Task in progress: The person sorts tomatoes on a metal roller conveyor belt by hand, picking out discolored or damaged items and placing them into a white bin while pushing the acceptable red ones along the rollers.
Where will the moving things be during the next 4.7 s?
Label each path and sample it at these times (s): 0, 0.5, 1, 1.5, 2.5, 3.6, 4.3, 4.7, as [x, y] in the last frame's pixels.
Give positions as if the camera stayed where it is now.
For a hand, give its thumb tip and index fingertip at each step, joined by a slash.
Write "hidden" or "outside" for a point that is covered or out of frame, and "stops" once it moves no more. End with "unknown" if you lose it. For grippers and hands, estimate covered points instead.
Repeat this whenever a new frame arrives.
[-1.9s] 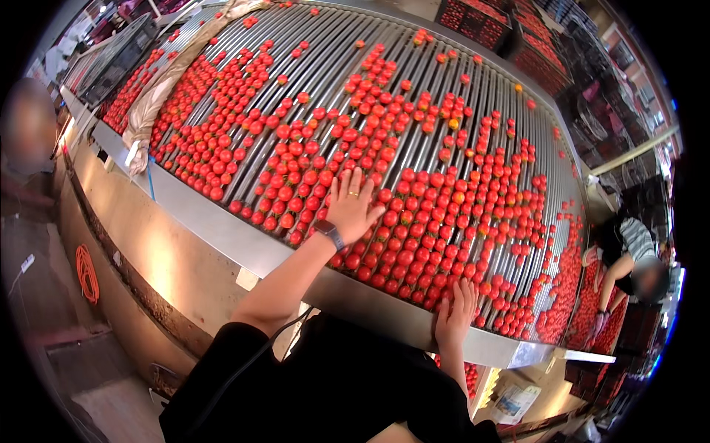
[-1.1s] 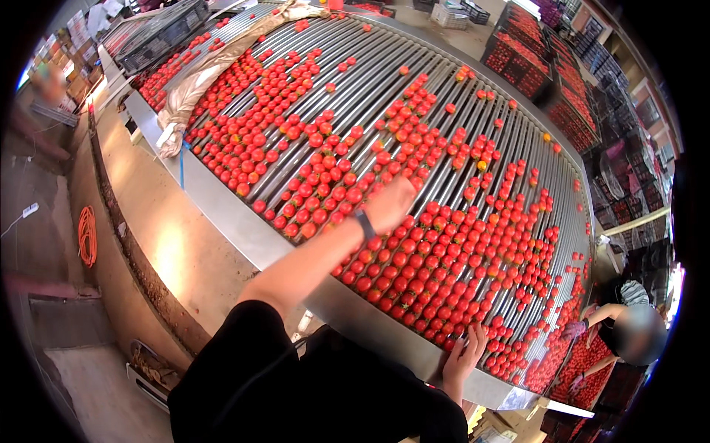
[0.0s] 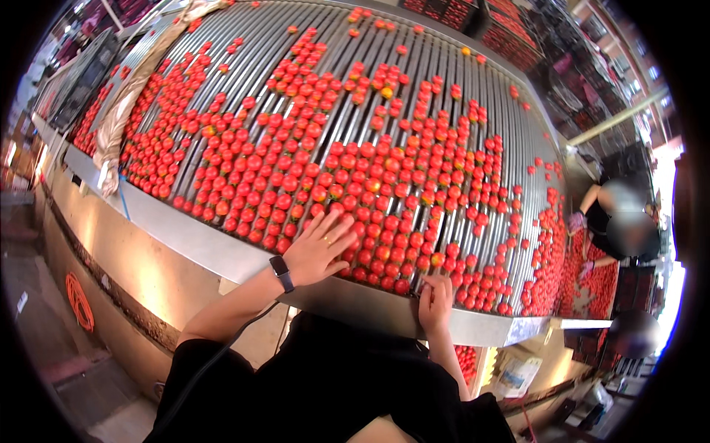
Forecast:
yellow tomato: [386, 93] [386, 93] [386, 93] [381, 93] [481, 303] [484, 307] [484, 308] [508, 331]
left hand: [346, 265]/[355, 234] [368, 204]/[374, 180] [392, 175]/[396, 153] [375, 102]/[373, 90] [448, 161]/[451, 153] [400, 139]/[390, 130] [475, 311]/[485, 296] [385, 241]/[386, 229]
right hand: [429, 286]/[426, 278] [438, 288]/[435, 281] [446, 289]/[443, 282] [449, 291]/[451, 286] [477, 284]/[470, 297] [481, 287]/[476, 297] [481, 292]/[468, 287] [507, 317]/[497, 318]

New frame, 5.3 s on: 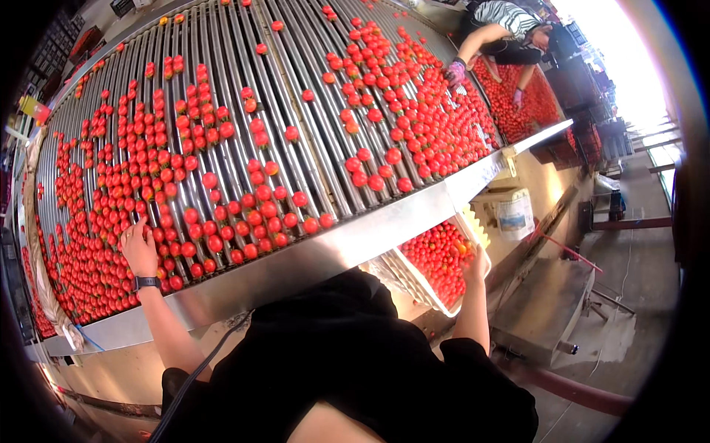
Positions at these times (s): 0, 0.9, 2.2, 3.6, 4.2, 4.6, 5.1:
left hand: [145, 233]/[140, 220] [192, 195]/[188, 179] [268, 221]/[251, 195] [231, 239]/[219, 218] [231, 165]/[229, 147] [387, 193]/[388, 177] [283, 218]/[277, 205]
right hand: [478, 245]/[473, 242] [361, 202]/[355, 185] [373, 196]/[368, 193] [395, 188]/[389, 185] [404, 183]/[398, 180] [396, 174]/[374, 189] [480, 186]/[480, 197]

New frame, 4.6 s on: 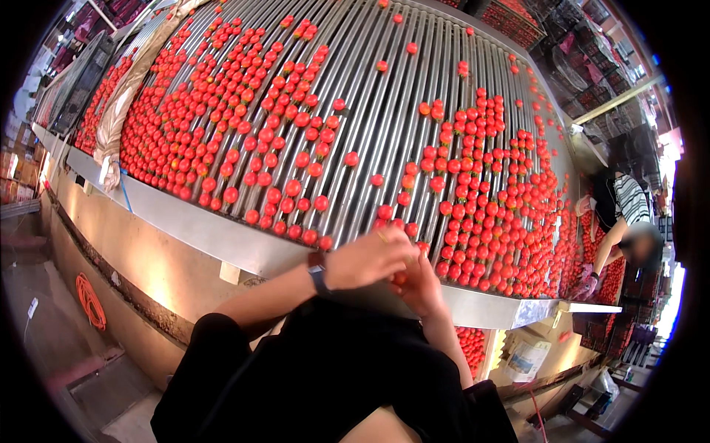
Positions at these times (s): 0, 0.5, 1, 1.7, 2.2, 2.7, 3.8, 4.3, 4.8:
red tomato: hidden hidden hidden hidden hidden hidden hidden [359, 188] [534, 337]
left hand: [398, 259]/[410, 246] [300, 214]/[303, 200] [297, 181]/[293, 167] [344, 179]/[339, 154] [393, 211]/[391, 181] [335, 207]/[299, 176] [350, 172]/[354, 151] [360, 197]/[355, 183] [448, 235]/[450, 220]
right hand: [424, 250]/[396, 249] [496, 316]/[488, 326] [529, 324]/[531, 315] [522, 344]/[532, 338] [470, 283]/[479, 269] [478, 284]/[486, 271] [496, 287]/[502, 277] [505, 287]/[508, 277] [542, 329]/[537, 329]

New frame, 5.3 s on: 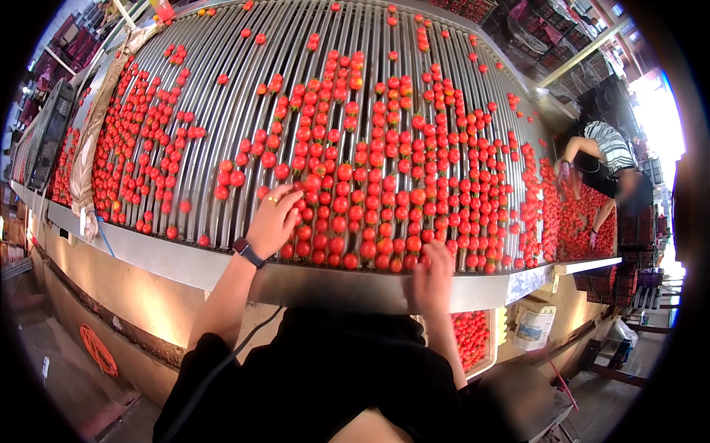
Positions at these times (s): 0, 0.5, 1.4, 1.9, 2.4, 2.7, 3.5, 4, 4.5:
left hand: [294, 211]/[298, 192] [334, 163]/[327, 133] [326, 93]/[323, 76] [325, 127]/[324, 107] [310, 211]/[306, 182] [323, 243]/[315, 215] [365, 257]/[360, 225] [405, 239]/[413, 216] [424, 211]/[426, 186]
right hand: [422, 266]/[432, 249] [415, 270]/[421, 253] [431, 271]/[437, 256] [439, 272]/[446, 256] [450, 270]/[455, 255] [455, 269]/[459, 254] [468, 268]/[471, 254] [472, 269]/[477, 256] [478, 269]/[483, 256]

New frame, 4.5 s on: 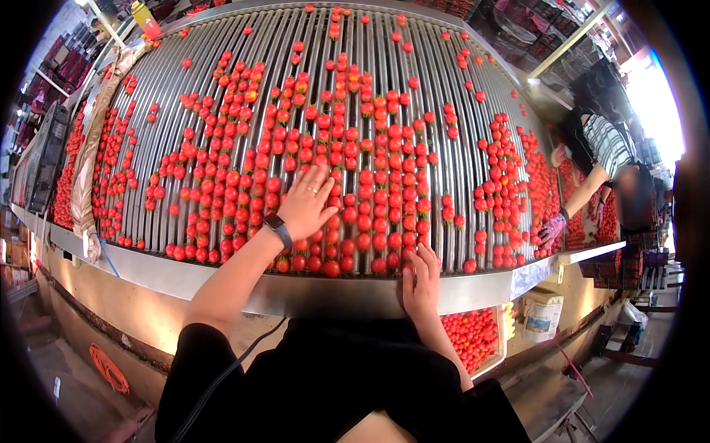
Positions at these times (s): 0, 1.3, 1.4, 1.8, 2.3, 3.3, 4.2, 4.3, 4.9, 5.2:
left hand: [333, 207]/[333, 179] [334, 152]/[330, 134] [331, 151]/[327, 136] [273, 114]/[276, 104] [268, 89]/[267, 91] [333, 248]/[328, 230] [323, 264]/[321, 250] [324, 264]/[322, 249] [341, 264]/[342, 252] [350, 266]/[352, 255]
right hand: [407, 270]/[412, 254] [433, 271]/[437, 256] [435, 270]/[439, 256] [442, 271]/[446, 258] [450, 272]/[452, 259] [539, 313]/[538, 308] [390, 237]/[380, 208] [389, 250]/[376, 222] [378, 126]/[368, 118] [378, 130]/[371, 118]

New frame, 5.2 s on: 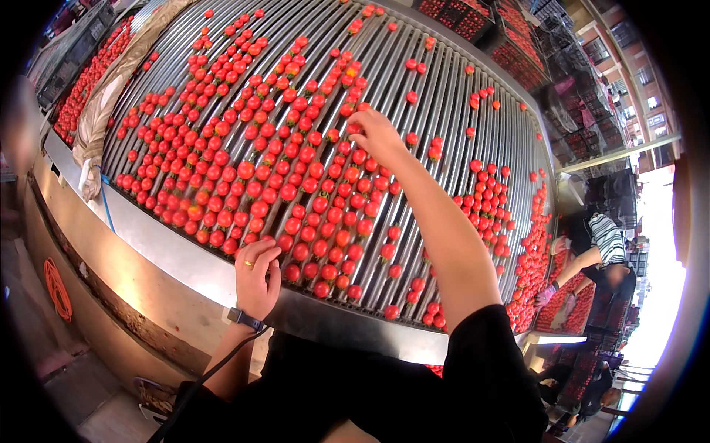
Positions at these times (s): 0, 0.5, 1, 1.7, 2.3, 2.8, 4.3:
left hand: [273, 262]/[276, 251] [278, 262]/[283, 253] [285, 265]/[290, 257] [301, 271]/[308, 263] [288, 279]/[287, 267] [391, 286]/[399, 264] [404, 256]/[412, 232]
right hand: [356, 138]/[354, 124] [378, 183]/[382, 155] [383, 171]/[381, 157] [365, 186]/[367, 172] [387, 252]/[390, 248] [432, 295]/[426, 298] [460, 315]/[461, 311]

